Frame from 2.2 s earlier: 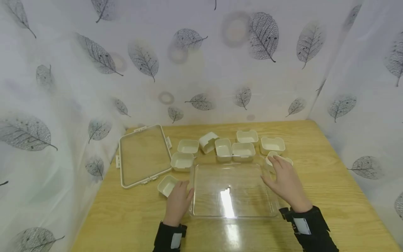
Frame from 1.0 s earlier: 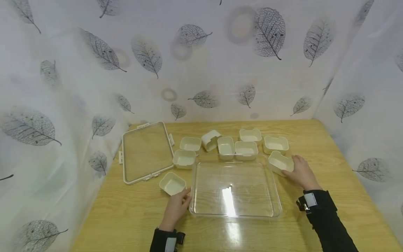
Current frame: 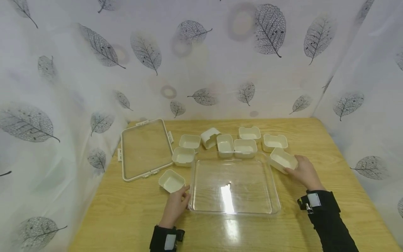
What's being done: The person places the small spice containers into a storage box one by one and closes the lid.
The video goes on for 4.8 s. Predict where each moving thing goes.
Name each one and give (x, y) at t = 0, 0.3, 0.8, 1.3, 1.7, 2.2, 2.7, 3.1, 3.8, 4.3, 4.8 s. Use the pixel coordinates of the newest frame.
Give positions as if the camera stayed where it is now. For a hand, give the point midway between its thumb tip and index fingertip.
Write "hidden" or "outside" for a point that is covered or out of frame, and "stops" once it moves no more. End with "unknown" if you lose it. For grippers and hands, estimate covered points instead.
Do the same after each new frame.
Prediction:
small cream spice container: (283, 161) (285, 158) (279, 153) (266, 153) (252, 156) (243, 163) (237, 167) (234, 170) (233, 172) stops
right hand: (290, 163) (292, 161) (285, 157) (273, 156) (259, 159) (248, 165) (242, 169) (240, 170) stops

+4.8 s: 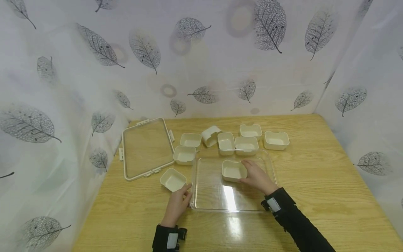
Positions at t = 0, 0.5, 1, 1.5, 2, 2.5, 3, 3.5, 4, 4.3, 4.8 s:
small cream spice container: (234, 171) (234, 171) (235, 171) (234, 171) (234, 171) (229, 176) (223, 181) (219, 186) (215, 191) (212, 193) (210, 196)
right hand: (240, 171) (241, 171) (244, 163) (243, 163) (242, 164) (238, 169) (232, 174) (229, 178) (224, 183) (222, 185) (219, 187)

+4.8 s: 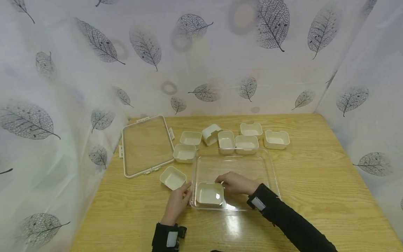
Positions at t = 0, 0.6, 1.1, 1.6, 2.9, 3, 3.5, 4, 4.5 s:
right hand: (219, 185) (216, 188) (214, 189) (214, 188) (218, 178) (220, 176) (230, 163) (242, 150) (256, 144)

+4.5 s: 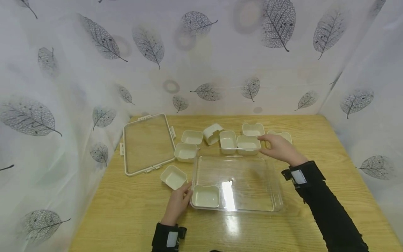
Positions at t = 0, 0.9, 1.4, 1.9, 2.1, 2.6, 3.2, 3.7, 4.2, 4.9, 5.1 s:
small cream spice container: (281, 137) (281, 137) (278, 140) (278, 140) (278, 140) (277, 141) (279, 142) (284, 139) (284, 137) (260, 159) (256, 165)
right hand: (259, 145) (278, 135) (282, 138) (285, 139) (284, 140) (283, 140) (284, 142) (289, 141) (290, 141) (266, 159) (262, 165)

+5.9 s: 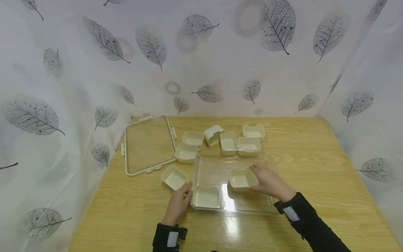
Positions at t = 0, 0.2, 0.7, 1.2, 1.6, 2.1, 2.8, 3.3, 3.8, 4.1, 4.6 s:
small cream spice container: (244, 179) (241, 180) (237, 183) (238, 187) (238, 188) (238, 189) (236, 194) (235, 197) stops
right hand: (250, 178) (247, 179) (243, 180) (244, 185) (244, 187) (244, 184) (245, 186) (244, 189) stops

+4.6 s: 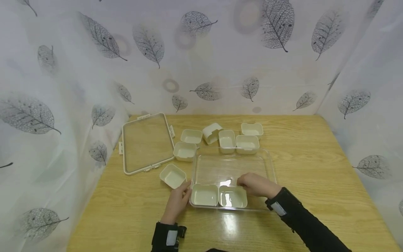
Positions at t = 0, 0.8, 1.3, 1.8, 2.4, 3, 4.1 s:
right hand: (242, 188) (241, 182) (241, 166) (245, 151) (249, 136) (252, 133) (251, 132)

